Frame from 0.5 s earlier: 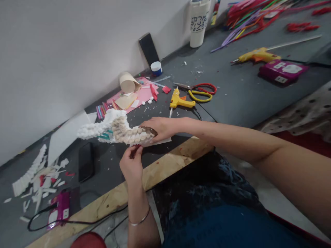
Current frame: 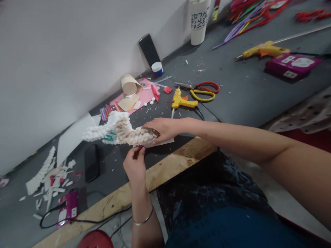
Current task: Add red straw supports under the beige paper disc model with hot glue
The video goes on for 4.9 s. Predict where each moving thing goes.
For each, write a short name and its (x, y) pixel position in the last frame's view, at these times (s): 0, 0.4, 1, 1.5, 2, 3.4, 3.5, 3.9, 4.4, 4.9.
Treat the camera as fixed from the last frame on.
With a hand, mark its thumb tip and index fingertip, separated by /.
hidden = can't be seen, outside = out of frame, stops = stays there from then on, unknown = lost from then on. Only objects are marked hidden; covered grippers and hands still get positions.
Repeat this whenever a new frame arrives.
beige paper disc model: (136, 136) (136, 136) (135, 138) (141, 137) (141, 137) (141, 137) (141, 137) (141, 137) (141, 137) (138, 142)
small red straw piece: (139, 149) (139, 149) (137, 153) (140, 156) (144, 147) (150, 147) (152, 146) (154, 148) (139, 160) (139, 162)
red and yellow handled scissors: (201, 90) (201, 90) (201, 90) (195, 92) (202, 117) (185, 151) (186, 148) (195, 88) (197, 93) (197, 93)
left hand: (143, 148)/(142, 147) (143, 148)/(143, 148) (142, 151)/(141, 153) (143, 156)/(141, 156) (145, 148)/(144, 149) (151, 147)/(150, 148) (152, 147)/(152, 147) (156, 147)/(153, 148) (140, 161)/(141, 160) (142, 161)/(144, 160)
right hand: (153, 143)/(141, 130) (153, 143)/(142, 130) (153, 145)/(140, 130) (199, 93)/(198, 92) (187, 129)/(187, 113) (175, 161)/(188, 152) (176, 155)/(191, 148) (196, 92)/(194, 82) (164, 133)/(155, 124) (157, 146)/(144, 131)

